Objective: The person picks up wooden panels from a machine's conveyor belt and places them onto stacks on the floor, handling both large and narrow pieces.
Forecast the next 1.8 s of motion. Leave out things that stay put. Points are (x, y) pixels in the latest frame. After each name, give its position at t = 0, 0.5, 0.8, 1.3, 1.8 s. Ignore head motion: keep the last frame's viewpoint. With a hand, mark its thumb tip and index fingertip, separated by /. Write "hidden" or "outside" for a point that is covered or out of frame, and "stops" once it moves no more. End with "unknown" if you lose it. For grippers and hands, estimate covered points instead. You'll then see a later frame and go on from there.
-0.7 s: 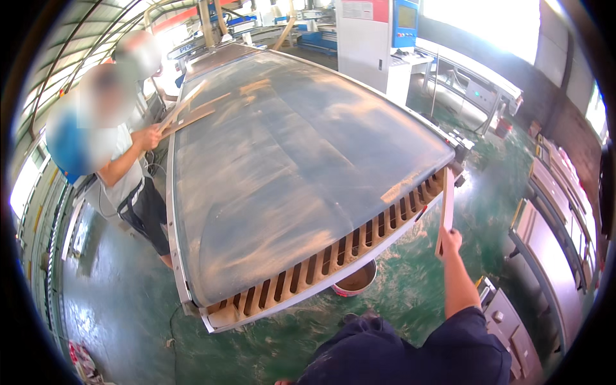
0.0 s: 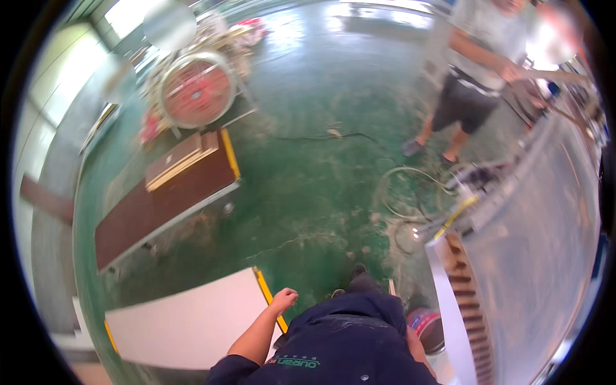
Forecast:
narrow wooden strip: (393, 292) (372, 228) (263, 64) hidden hidden
left hand: (297, 295)/(296, 296) (272, 315)/(274, 317) (288, 311)/(290, 311) (296, 320)/(295, 319) (272, 281)/(272, 282)
right hand: (400, 324)/(399, 324) (371, 230)/(374, 237) (277, 67)/(280, 68) (281, 218)/(276, 213) (396, 328)/(399, 324)

